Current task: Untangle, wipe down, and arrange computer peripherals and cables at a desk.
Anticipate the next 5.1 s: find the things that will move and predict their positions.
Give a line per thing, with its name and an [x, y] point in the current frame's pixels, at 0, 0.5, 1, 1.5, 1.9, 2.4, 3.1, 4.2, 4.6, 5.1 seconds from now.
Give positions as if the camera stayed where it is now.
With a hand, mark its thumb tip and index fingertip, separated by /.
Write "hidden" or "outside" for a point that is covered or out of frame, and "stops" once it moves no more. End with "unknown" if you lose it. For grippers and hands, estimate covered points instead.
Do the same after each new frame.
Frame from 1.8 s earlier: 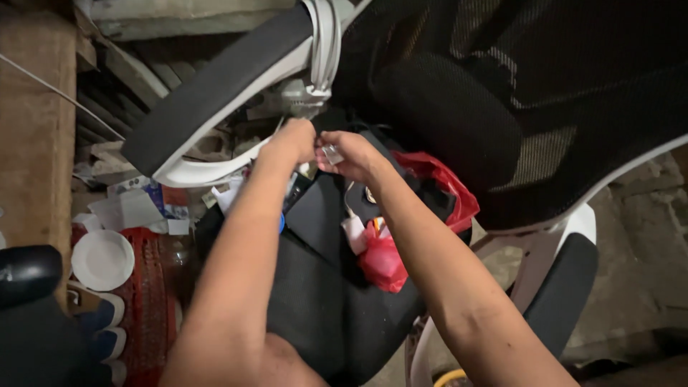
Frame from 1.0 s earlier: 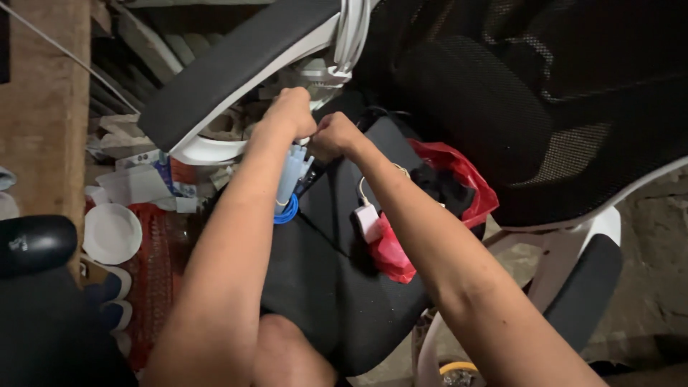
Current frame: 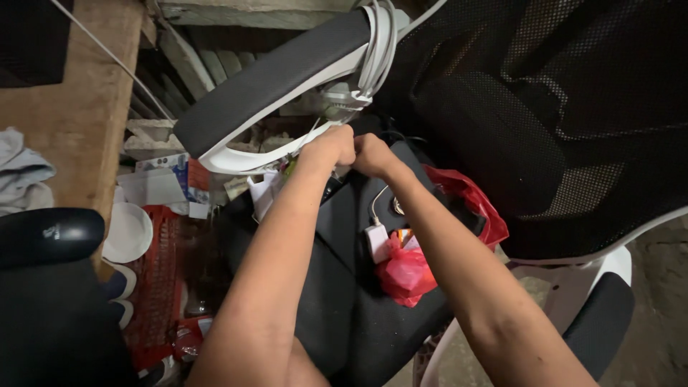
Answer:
left hand: [344, 156]/[346, 148] [344, 149]/[342, 140] [284, 162]/[281, 149] outside outside outside outside outside outside outside
right hand: [342, 162]/[346, 154] [349, 172]/[356, 153] [312, 146]/[313, 144] [23, 288]/[24, 273] outside outside outside outside outside outside

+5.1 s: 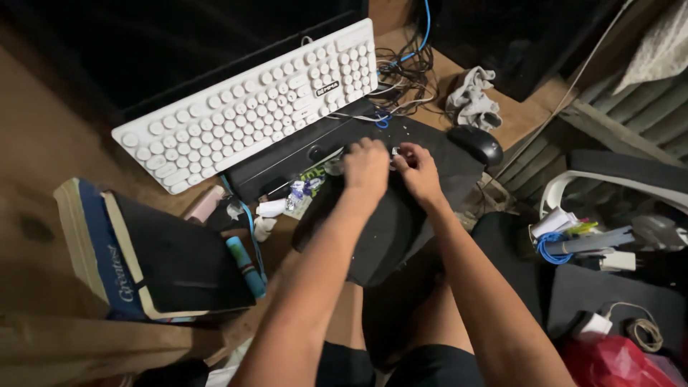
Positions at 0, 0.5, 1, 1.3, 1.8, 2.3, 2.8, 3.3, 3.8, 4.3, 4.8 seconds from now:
small silver foil wrapper scraps: [396, 154] [394, 160] [394, 153] [382, 152] [391, 145] [384, 151] [384, 149] [406, 155] [420, 148] [434, 141] [433, 165]
crumpled purple and white wrapper: [299, 191] [299, 191] [299, 191] hidden hidden hidden hidden [403, 153] [421, 146] [441, 138] hidden
left hand: [374, 156]/[370, 150] [355, 179]/[352, 171] [391, 159]/[389, 133] [324, 182]/[322, 176] [314, 179]/[314, 175] [371, 157]/[369, 152] [332, 155]/[331, 146] [396, 169]/[397, 133] [419, 153]/[418, 148] [436, 153]/[434, 141] [447, 158]/[449, 135]
right hand: [396, 158]/[402, 145] [398, 154]/[402, 148] [385, 163]/[392, 140] [380, 161]/[389, 140] [378, 162]/[387, 140] [375, 169]/[388, 142] [388, 157]/[391, 150] [413, 160]/[421, 140] [421, 147]/[415, 139] [436, 134]/[424, 134] [450, 140]/[438, 138]

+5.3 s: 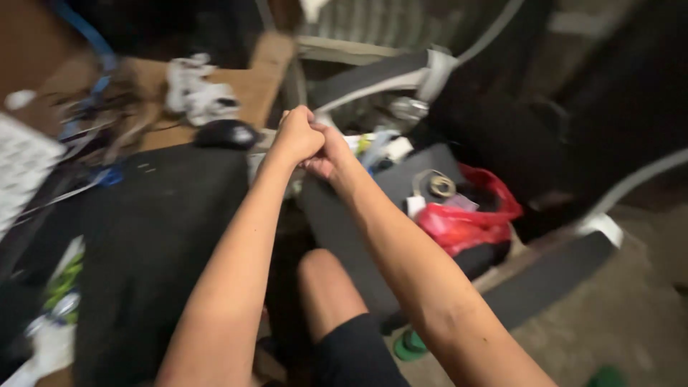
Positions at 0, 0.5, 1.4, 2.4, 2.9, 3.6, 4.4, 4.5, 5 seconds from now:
small blue-handled scissors: [107, 175] [107, 175] [107, 175] [107, 175] [111, 183] [120, 196] [76, 206] stops
small silver foil wrapper scraps: [330, 177] [433, 168] [448, 197] [444, 183] stops
left hand: [314, 134]/[310, 119] [429, 156]/[428, 152] [465, 219]/[466, 212] [239, 162]/[232, 147] [153, 215]/[134, 197] [136, 217]/[108, 187] [135, 219]/[116, 191] [135, 220]/[114, 191] [137, 216]/[120, 194]
right hand: [311, 124]/[296, 124] [431, 151]/[424, 158] [481, 199]/[485, 200] [251, 165]/[251, 163] [139, 192]/[132, 184] [169, 195]/[171, 188] [139, 166]/[136, 149] [127, 163]/[137, 152] [112, 167]/[121, 141]

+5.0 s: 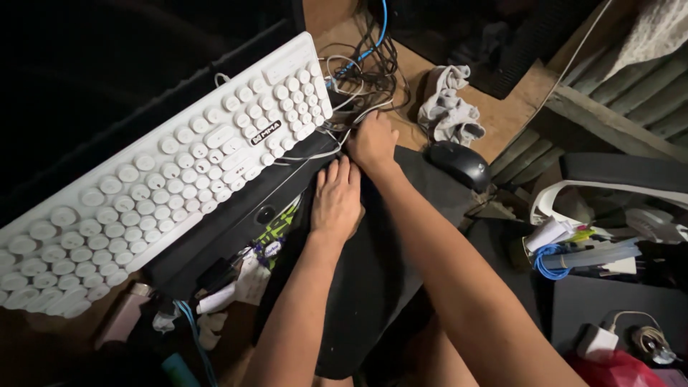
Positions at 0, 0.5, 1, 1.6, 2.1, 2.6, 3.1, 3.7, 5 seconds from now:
right hand: [348, 132]/[368, 114] [369, 129]/[377, 122] [389, 136]/[396, 118] [373, 150]/[375, 148] [342, 127]/[341, 121] [324, 125]/[345, 118] [335, 122]/[342, 118] [354, 112]/[354, 92] [346, 99]/[345, 97]

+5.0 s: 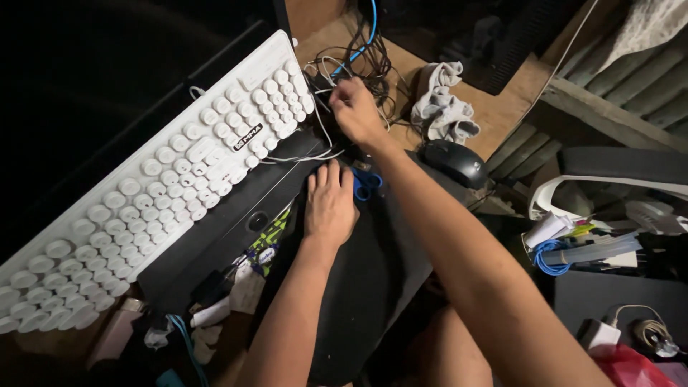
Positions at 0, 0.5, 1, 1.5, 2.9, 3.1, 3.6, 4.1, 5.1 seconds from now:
left hand: [347, 195]/[346, 169] [348, 197]/[346, 168] [345, 191]/[342, 152] [349, 191]/[340, 157] [357, 194]/[365, 168] [358, 196]/[367, 172] [361, 193]/[367, 179] [371, 184]/[374, 168] [594, 260]/[591, 248]
right hand: [339, 103]/[338, 100] [341, 130]/[339, 126] [323, 137]/[309, 126] [347, 130]/[342, 120] [388, 155]/[393, 131] [386, 140]/[384, 142] [373, 158]/[386, 164] [430, 157]/[425, 177] [603, 248]/[596, 249]

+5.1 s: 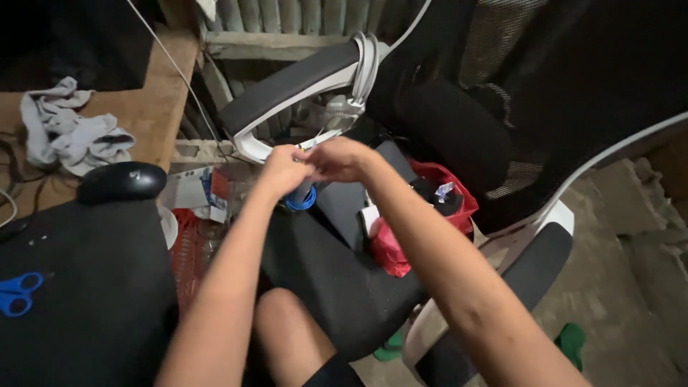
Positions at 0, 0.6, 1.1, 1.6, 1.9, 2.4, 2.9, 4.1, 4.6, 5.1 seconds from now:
left hand: [312, 172]/[308, 163] [329, 140]/[328, 137] [345, 164]/[346, 157] [342, 150]/[337, 144] [336, 141]/[333, 138] [341, 152]/[340, 149] [331, 145]/[332, 142] [342, 157]/[344, 156] [348, 152]/[348, 146] [321, 160]/[320, 151]
right hand: [304, 161]/[302, 165] [350, 146]/[349, 143] [362, 160]/[358, 161] [341, 168]/[341, 166] [342, 163]/[341, 160] [342, 173]/[344, 164] [342, 177]/[348, 170] [350, 167]/[347, 153] [344, 165]/[350, 145] [340, 166]/[337, 157]

